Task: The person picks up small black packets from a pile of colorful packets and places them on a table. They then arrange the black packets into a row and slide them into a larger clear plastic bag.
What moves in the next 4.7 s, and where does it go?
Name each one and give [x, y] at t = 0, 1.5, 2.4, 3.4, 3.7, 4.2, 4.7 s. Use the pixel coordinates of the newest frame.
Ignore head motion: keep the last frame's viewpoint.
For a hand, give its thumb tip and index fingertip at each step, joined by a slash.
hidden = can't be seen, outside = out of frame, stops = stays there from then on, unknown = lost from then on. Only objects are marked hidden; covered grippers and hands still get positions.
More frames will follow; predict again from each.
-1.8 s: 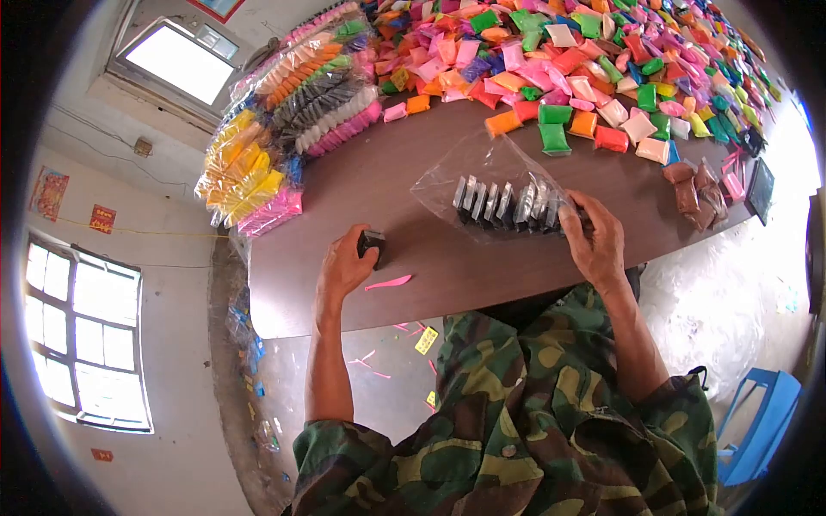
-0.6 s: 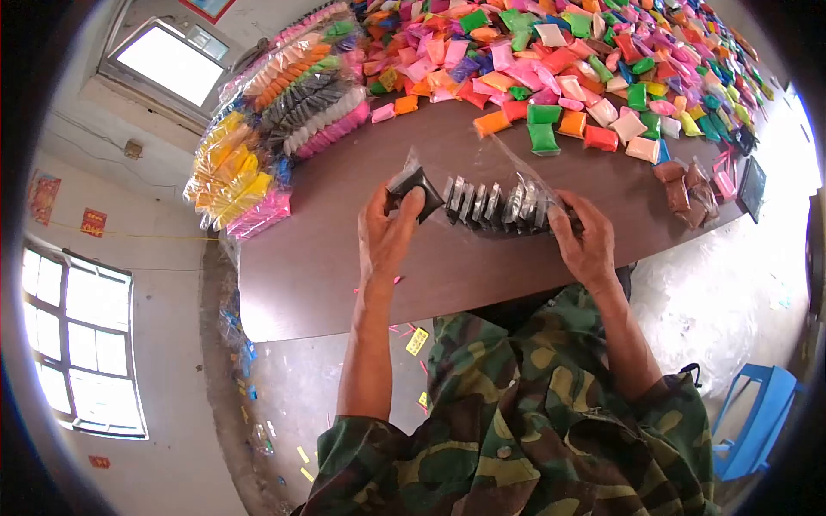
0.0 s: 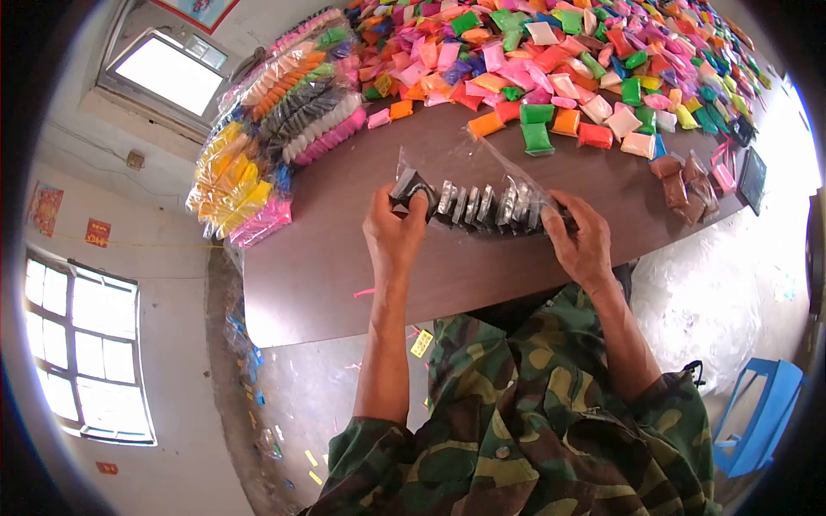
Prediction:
small black packet: [414, 192] [423, 190] [422, 192] [427, 207] [425, 212] [427, 217] [427, 219]
left hand: [418, 192]/[406, 192] [428, 192]/[409, 182] [431, 198]/[411, 188] [432, 220]/[413, 194] [428, 225]/[405, 204] [409, 219]/[388, 198] [393, 208]/[392, 198]

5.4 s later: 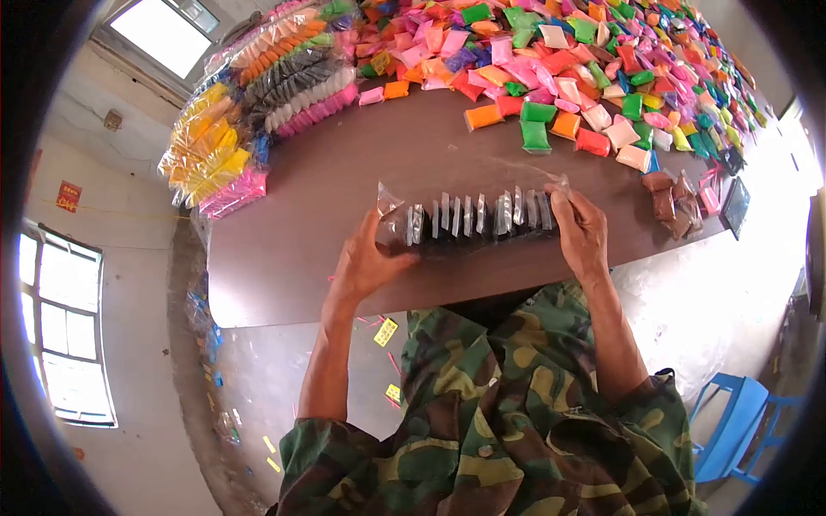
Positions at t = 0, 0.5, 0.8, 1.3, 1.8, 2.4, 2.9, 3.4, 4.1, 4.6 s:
small black packet: [414, 224] [413, 221] [411, 222] [406, 233] [401, 236] [405, 241] [402, 247] [402, 240] [403, 240] [395, 242]
clear plastic bag of black packets: [474, 213] [476, 217] [474, 219] [474, 229] [464, 235] [461, 243] [458, 249] [457, 241] stops
left hand: [411, 257]/[386, 202] [413, 249]/[402, 223] [410, 249]/[400, 219] [408, 263]/[397, 228] [405, 255]/[393, 229] [380, 254]/[383, 246] [380, 258]/[361, 253] [385, 246]/[373, 240] [388, 247]/[381, 251] [386, 232]/[363, 210]
right hand: [556, 195]/[547, 193] [552, 202]/[545, 197] [546, 249]/[547, 208] [543, 248]/[545, 218] [541, 250]/[538, 214] [542, 255]/[545, 233] [543, 266]/[548, 249] [544, 264]/[545, 241] [544, 268]/[536, 236] [543, 268]/[535, 236]

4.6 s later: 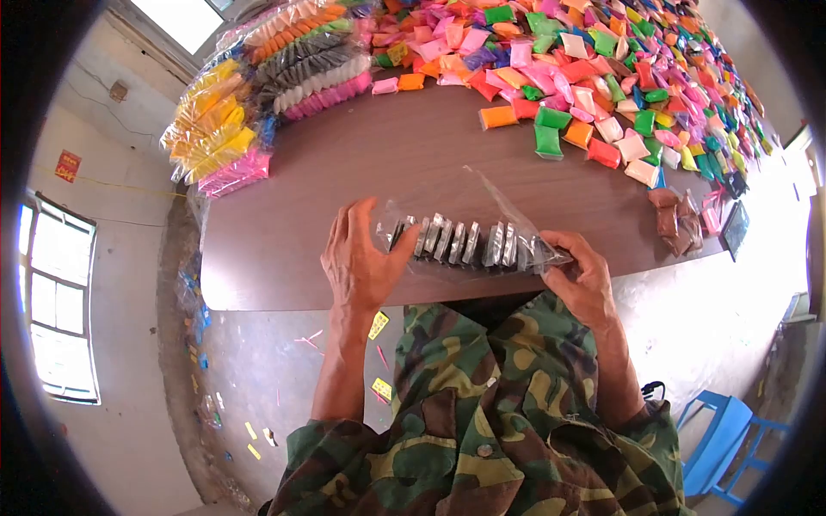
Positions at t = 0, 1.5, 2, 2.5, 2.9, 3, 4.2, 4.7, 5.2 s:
clear plastic bag of black packets: [465, 240] [466, 237] [466, 236] [466, 236] [467, 234] [467, 234] [485, 204] [489, 199] [480, 200]
left hand: [395, 224]/[373, 199] [420, 284]/[420, 261] [428, 267]/[441, 245] [426, 261]/[436, 243] [432, 260]/[444, 241] [432, 261]/[445, 242] [443, 196]/[458, 177] [452, 207]/[461, 180] [421, 226]/[411, 178]
right hand: [548, 272]/[543, 241] [513, 315]/[517, 302] [489, 283]/[483, 269] [487, 278]/[486, 268] [481, 274]/[470, 242] [481, 278]/[469, 244] [529, 216]/[535, 188] [526, 220]/[533, 185] [532, 230]/[547, 193]

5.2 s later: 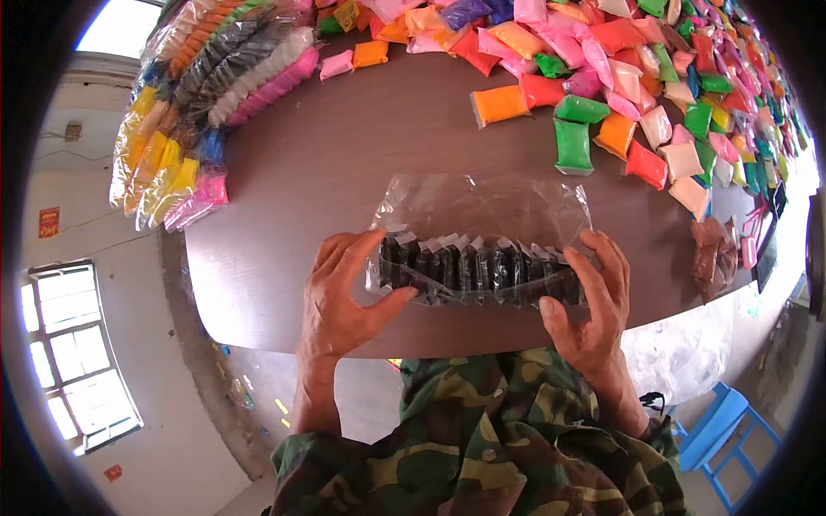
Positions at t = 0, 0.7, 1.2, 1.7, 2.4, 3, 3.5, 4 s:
left hand: [403, 292]/[381, 232] [414, 258]/[390, 228] [407, 259]/[390, 217] [410, 256]/[382, 225] [395, 258]/[371, 247] [392, 250]/[360, 219] [380, 244]/[379, 233] [371, 269]/[375, 260]
right hand: [544, 300]/[569, 252] [560, 257]/[581, 222] [563, 253]/[582, 220] [455, 282]/[437, 246] [448, 281]/[421, 247] [427, 265]/[415, 242] [428, 267]/[429, 262] [431, 260]/[426, 249]

